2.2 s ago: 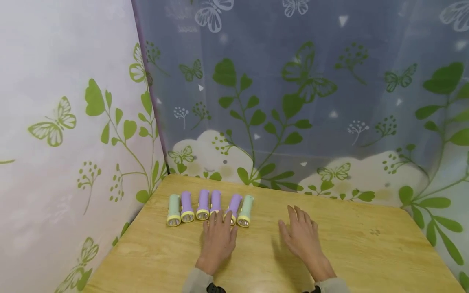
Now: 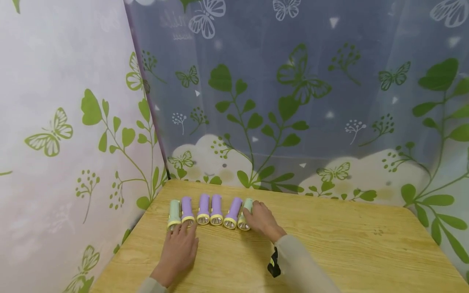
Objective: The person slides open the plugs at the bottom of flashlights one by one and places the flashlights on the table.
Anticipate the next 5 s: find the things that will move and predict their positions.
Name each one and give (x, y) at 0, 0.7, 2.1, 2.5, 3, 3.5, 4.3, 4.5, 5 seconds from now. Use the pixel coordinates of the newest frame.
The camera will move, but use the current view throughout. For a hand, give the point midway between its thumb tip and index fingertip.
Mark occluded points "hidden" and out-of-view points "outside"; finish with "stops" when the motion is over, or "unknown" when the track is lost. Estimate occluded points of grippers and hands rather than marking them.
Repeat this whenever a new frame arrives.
green flashlight: (246, 213) (247, 213) (249, 214) (250, 214) (255, 212) (262, 211) (268, 209) stops
left hand: (200, 226) (198, 222) (207, 215) (211, 212) (219, 210) (228, 206) (243, 200) (247, 199) (256, 197)
right hand: (248, 204) (244, 209) (249, 211) (248, 213) (253, 213) (259, 210) (266, 208) stops

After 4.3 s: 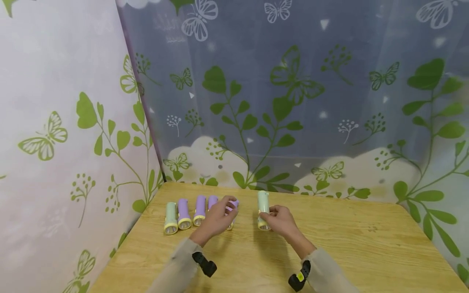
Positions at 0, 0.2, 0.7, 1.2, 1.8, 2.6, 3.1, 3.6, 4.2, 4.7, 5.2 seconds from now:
left hand: (239, 201) (242, 200) (251, 197) (258, 194) (261, 192) stops

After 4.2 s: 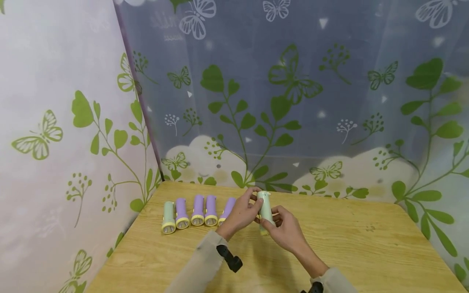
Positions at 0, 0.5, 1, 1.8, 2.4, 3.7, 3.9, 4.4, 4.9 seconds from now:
green flashlight: (265, 212) (265, 212) (266, 211) (265, 212) (269, 211) (292, 221) (295, 223) (300, 228) (300, 230)
left hand: (262, 193) (262, 193) (263, 192) (264, 192) (265, 191) (284, 203) (287, 207) (290, 214) (291, 218)
right hand: (262, 213) (262, 214) (263, 214) (263, 215) (266, 211) (288, 220) (291, 221) (296, 226) (296, 228)

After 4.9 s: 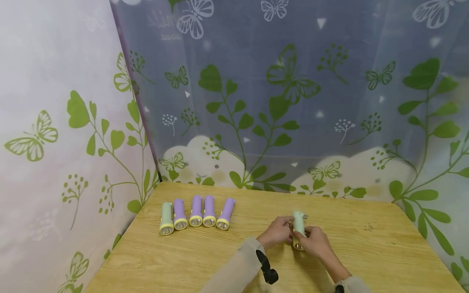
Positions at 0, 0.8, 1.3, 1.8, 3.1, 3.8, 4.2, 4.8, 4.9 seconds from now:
left hand: (289, 218) (291, 221) (291, 222) (292, 222) (271, 211) (227, 204) (215, 207) (207, 211) (205, 212)
right hand: (294, 229) (295, 229) (296, 228) (296, 229) (296, 205) (271, 196) (260, 199) (241, 207) (238, 208)

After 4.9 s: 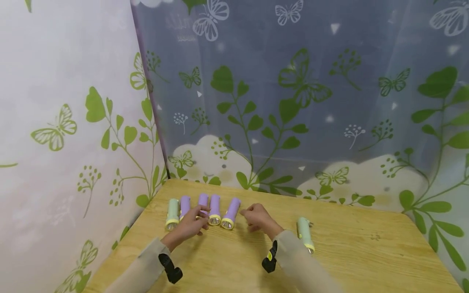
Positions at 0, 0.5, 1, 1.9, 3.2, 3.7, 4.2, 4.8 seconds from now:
purple flashlight: (231, 213) (232, 213) (231, 213) (233, 214) (242, 212) (249, 212) (252, 210) (256, 210)
left hand: (211, 210) (207, 213) (207, 214) (210, 217) (224, 208) (235, 201) (244, 196) (248, 194)
right hand: (243, 208) (231, 213) (230, 214) (232, 214) (242, 212) (248, 213) (251, 214) (254, 214)

